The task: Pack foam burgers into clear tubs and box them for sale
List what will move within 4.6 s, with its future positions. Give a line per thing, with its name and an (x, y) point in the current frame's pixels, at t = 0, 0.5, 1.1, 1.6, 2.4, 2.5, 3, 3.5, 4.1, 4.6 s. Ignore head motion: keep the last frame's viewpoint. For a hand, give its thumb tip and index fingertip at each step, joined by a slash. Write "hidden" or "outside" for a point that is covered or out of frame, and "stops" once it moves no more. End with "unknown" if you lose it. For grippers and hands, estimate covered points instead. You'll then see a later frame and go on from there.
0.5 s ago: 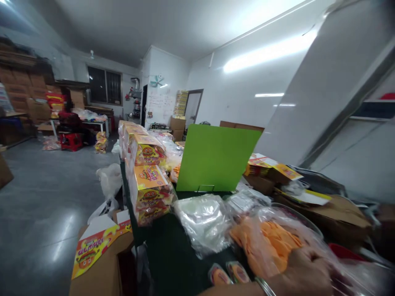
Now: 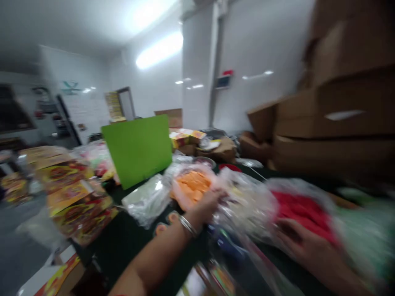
clear plastic packaging bag: (244, 247) outside outside outside outside hidden outside (295, 267) outside outside
left hand: (228, 187)/(231, 189) (254, 197)/(251, 201) (274, 223)/(279, 212) outside outside outside unknown
right hand: (281, 223)/(283, 225) outside (357, 227)/(383, 254) outside unknown

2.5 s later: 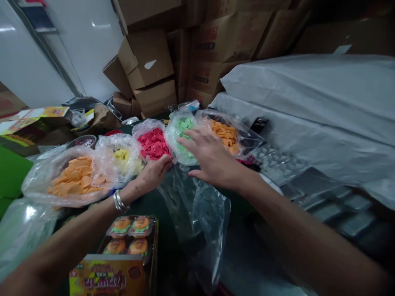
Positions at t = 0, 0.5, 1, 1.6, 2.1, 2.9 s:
clear plastic packaging bag: (196, 215) (166, 192) (149, 179) (168, 190) (177, 200) (187, 200)

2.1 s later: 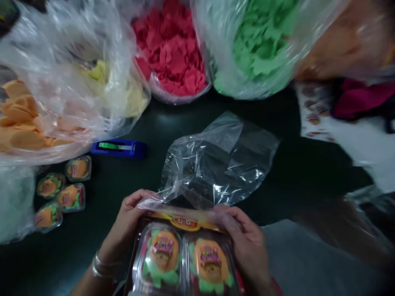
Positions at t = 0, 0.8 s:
clear plastic packaging bag: (213, 169) (232, 167)
left hand: (154, 202)/(155, 199) (160, 178)/(150, 154)
right hand: (219, 213)/(215, 217) (241, 204)/(228, 209)

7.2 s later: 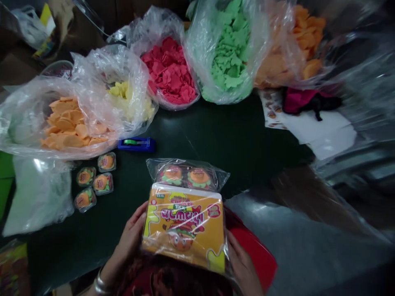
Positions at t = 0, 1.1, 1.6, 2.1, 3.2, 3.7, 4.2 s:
yellow display box of foam burgers: (185, 222) (177, 231) (184, 237) (200, 254) (199, 211) (208, 233) (208, 233)
clear plastic packaging bag: (186, 210) (179, 229) (182, 235) (211, 258) (210, 200) (210, 262) hidden
left hand: (147, 214)/(149, 204) (129, 261)/(130, 263) (144, 235)/(167, 238) (149, 281)/(157, 222) (137, 231)/(133, 213) (42, 230)/(70, 222) unknown
right hand: (224, 239)/(216, 228) (232, 267)/(228, 265) (222, 249)/(201, 244) (288, 261)/(258, 262) unknown

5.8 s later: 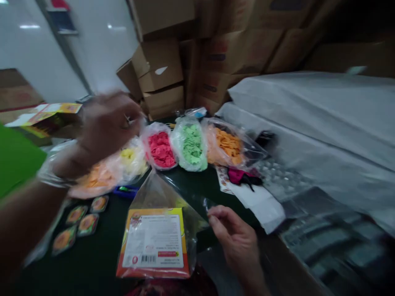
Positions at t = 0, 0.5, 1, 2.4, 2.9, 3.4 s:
yellow display box of foam burgers: (154, 243) (154, 243) (154, 243) (154, 243) (159, 231) (159, 228)
clear plastic packaging bag: (160, 226) (159, 224) (157, 223) (144, 251) (156, 243) (155, 233)

